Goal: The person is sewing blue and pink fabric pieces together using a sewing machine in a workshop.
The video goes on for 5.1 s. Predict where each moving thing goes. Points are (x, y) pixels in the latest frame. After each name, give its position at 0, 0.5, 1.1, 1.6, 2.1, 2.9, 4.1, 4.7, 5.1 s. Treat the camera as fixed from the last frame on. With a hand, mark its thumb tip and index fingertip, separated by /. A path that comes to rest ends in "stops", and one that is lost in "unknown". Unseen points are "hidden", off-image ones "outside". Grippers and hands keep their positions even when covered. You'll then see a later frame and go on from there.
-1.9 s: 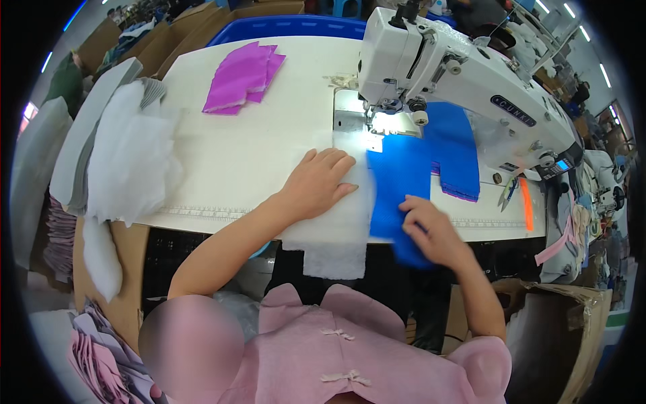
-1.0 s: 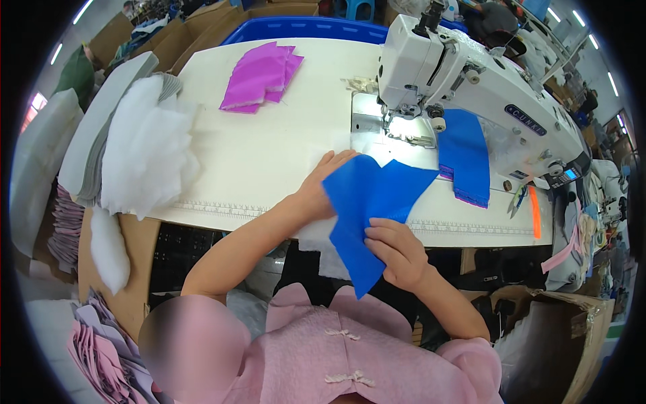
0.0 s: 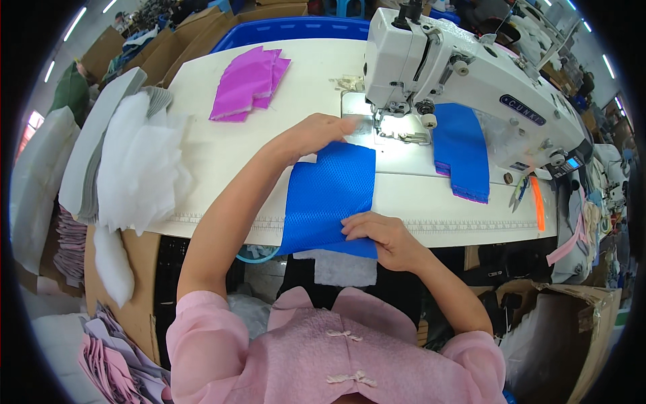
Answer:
blue fabric piece: (331, 197) (330, 201) (333, 199) (336, 205) (338, 209) (350, 197) (350, 165) (343, 178) (345, 176)
white batting sheet: (343, 268) (347, 270) (348, 272) (343, 283) (347, 281) (350, 265) (360, 251) (367, 255) (367, 255)
left hand: (358, 119)/(345, 126) (357, 141)/(355, 140) (354, 136)/(353, 138) (355, 137)/(353, 138) (360, 133)/(356, 134) (371, 123)/(369, 120) (373, 222)/(375, 194) (350, 250)/(363, 235) (350, 234)/(364, 226)
right hand: (369, 243)/(350, 237) (357, 247)/(351, 237) (366, 247)/(364, 242) (394, 203)/(389, 178) (369, 201)/(371, 163) (381, 185)/(382, 152) (395, 166)/(388, 144) (395, 258)/(394, 248) (378, 267)/(383, 239)

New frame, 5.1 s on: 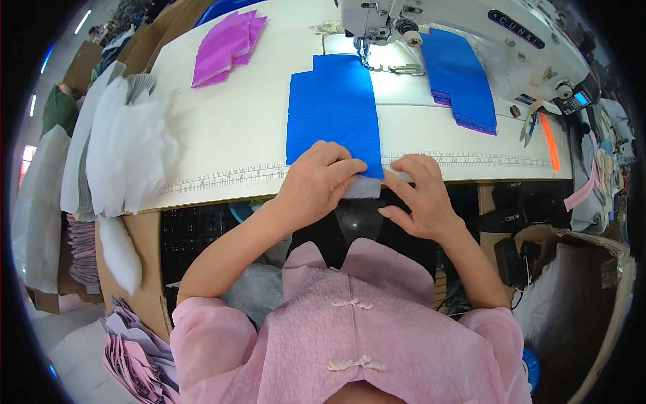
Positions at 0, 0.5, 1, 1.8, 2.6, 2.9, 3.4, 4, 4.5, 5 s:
blue fabric piece: (334, 114) (334, 115) (335, 118) (334, 116) (330, 80) (327, 62) (329, 37) (315, 62) (290, 117) (318, 152)
left hand: (348, 176)/(362, 165) (351, 192)/(364, 182) (353, 196)/(364, 184) (375, 140)/(368, 109) (376, 120)/(372, 104) (366, 119)/(366, 110) (359, 88)/(361, 81) (333, 104)/(338, 101) (277, 138)/(261, 133) (343, 123)/(333, 90)
right hand: (384, 210)/(385, 178) (376, 208)/(382, 166) (387, 195)/(388, 182) (386, 196)/(380, 189) (386, 164)/(379, 138) (377, 136)/(374, 108) (374, 114)/(374, 82) (365, 102)/(347, 78) (350, 141)/(344, 134) (366, 175)/(362, 141)

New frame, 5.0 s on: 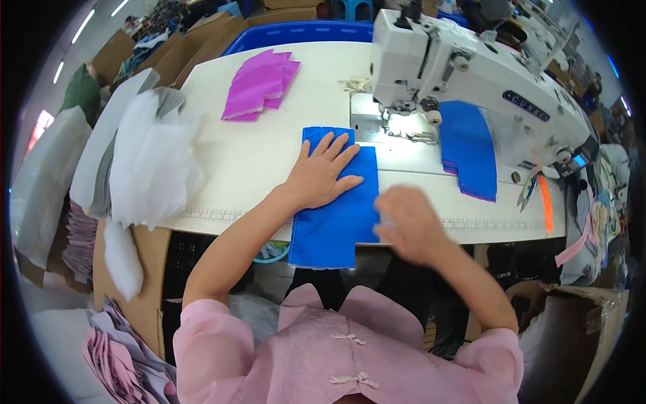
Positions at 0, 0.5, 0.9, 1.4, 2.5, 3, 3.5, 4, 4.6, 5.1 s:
blue fabric piece: (334, 204) (339, 202) (339, 202) (337, 202) (339, 196) (357, 178) (352, 174) (353, 173) (356, 158) (357, 158)
left hand: (360, 181)/(355, 147) (355, 184)/(352, 149) (355, 184)/(352, 148) (358, 194)/(361, 157) (364, 186)/(365, 153) (385, 167)/(383, 140) (382, 163)/(381, 138) (377, 161)/(380, 134) (371, 224)/(384, 192) (374, 204)/(380, 196)
right hand: (376, 234)/(377, 203) (379, 206)/(375, 179) (378, 205)/(375, 184) (364, 209)/(367, 172) (375, 206)/(377, 170) (392, 182)/(395, 153) (390, 180)/(392, 149) (398, 215)/(398, 182) unknown

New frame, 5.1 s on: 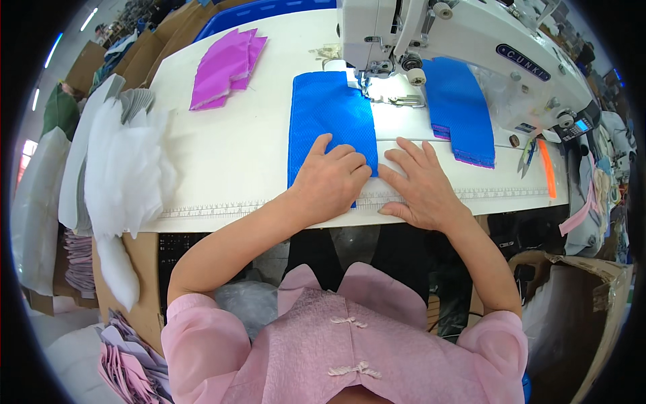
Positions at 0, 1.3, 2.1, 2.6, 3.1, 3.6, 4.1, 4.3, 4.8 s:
blue fabric piece: (332, 131) (325, 132) (324, 85) (331, 66) (292, 45) (264, 51) stops
white batting sheet: hidden hidden hidden hidden hidden (120, 177) (123, 154) (111, 159) (32, 154)
left hand: (358, 179)/(364, 170) (371, 153)/(362, 115) (359, 126)/(359, 116) (367, 111)/(364, 91) (293, 67)/(277, 55) (175, 102)/(176, 99) (110, 141)/(114, 140) (97, 139)/(108, 142) (59, 160)/(61, 142)
right hand: (379, 208)/(381, 169) (380, 224)/(377, 174) (370, 151)/(372, 115) (385, 145)/(382, 117) (385, 144)/(381, 119) (395, 137)/(393, 116) (354, 146)/(341, 125) (186, 188)/(145, 155) (176, 223)/(148, 202)

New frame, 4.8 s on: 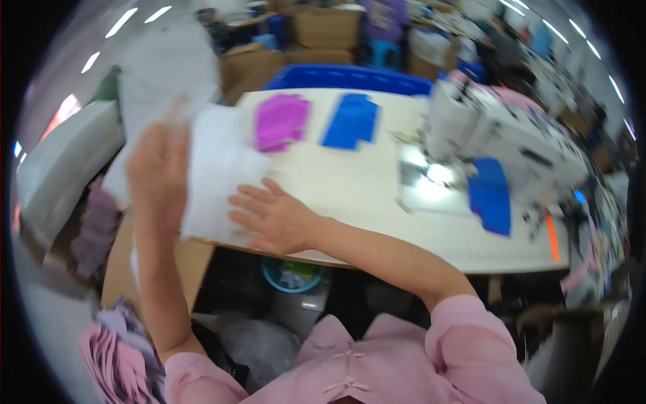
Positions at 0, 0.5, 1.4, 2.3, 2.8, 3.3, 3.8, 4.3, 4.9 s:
blue fabric piece: (491, 195) (488, 192) (483, 193) (430, 244) (429, 240) (397, 240) (392, 235) (392, 231) (386, 234)
white batting sheet: (161, 101) (375, 223) (388, 240) (389, 257) (388, 260) (375, 278) (375, 278) (373, 272) (367, 271)
left hand: (183, 131)/(184, 116) (396, 223)/(374, 225) (403, 228)/(406, 203) (412, 232)/(412, 206) (400, 224)/(401, 206) (419, 171)/(393, 177) (405, 184)/(401, 184) stops
right hand: (253, 244)/(233, 215) (485, 205)/(486, 192) (482, 195)/(484, 190) (438, 301)/(437, 264) (438, 264)/(437, 249) (417, 254)/(414, 242) (417, 255)/(411, 241) (418, 253)/(411, 239) (412, 231)/(416, 203)

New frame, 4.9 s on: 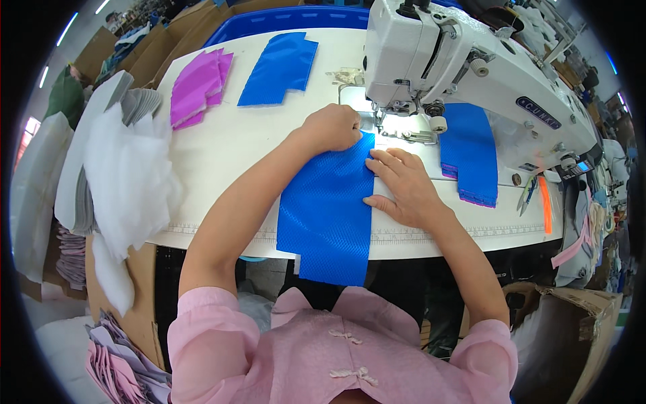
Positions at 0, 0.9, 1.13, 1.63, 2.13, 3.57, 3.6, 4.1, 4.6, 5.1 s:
blue fabric piece: (328, 207) (342, 205) (343, 206) (347, 182) stops
white batting sheet: (297, 266) (310, 256) (309, 259) hidden hidden hidden hidden hidden hidden hidden
left hand: (353, 137)/(351, 132) (373, 142)/(370, 127) (371, 143)/(368, 127) (376, 197)/(378, 173) (355, 251)/(361, 243) (344, 255)/(361, 249) (345, 255)/(361, 249) (346, 259)/(367, 251) (354, 260)/(371, 253) (380, 204)/(384, 182)
right hand: (365, 198)/(370, 161) (379, 186)/(381, 154) (379, 183)/(380, 154) (381, 169)/(382, 139) (405, 241)/(405, 230) (379, 275)/(381, 256) (379, 274)/(382, 256) (385, 261)/(388, 251) (381, 256)/(382, 247) (386, 259)/(382, 249)

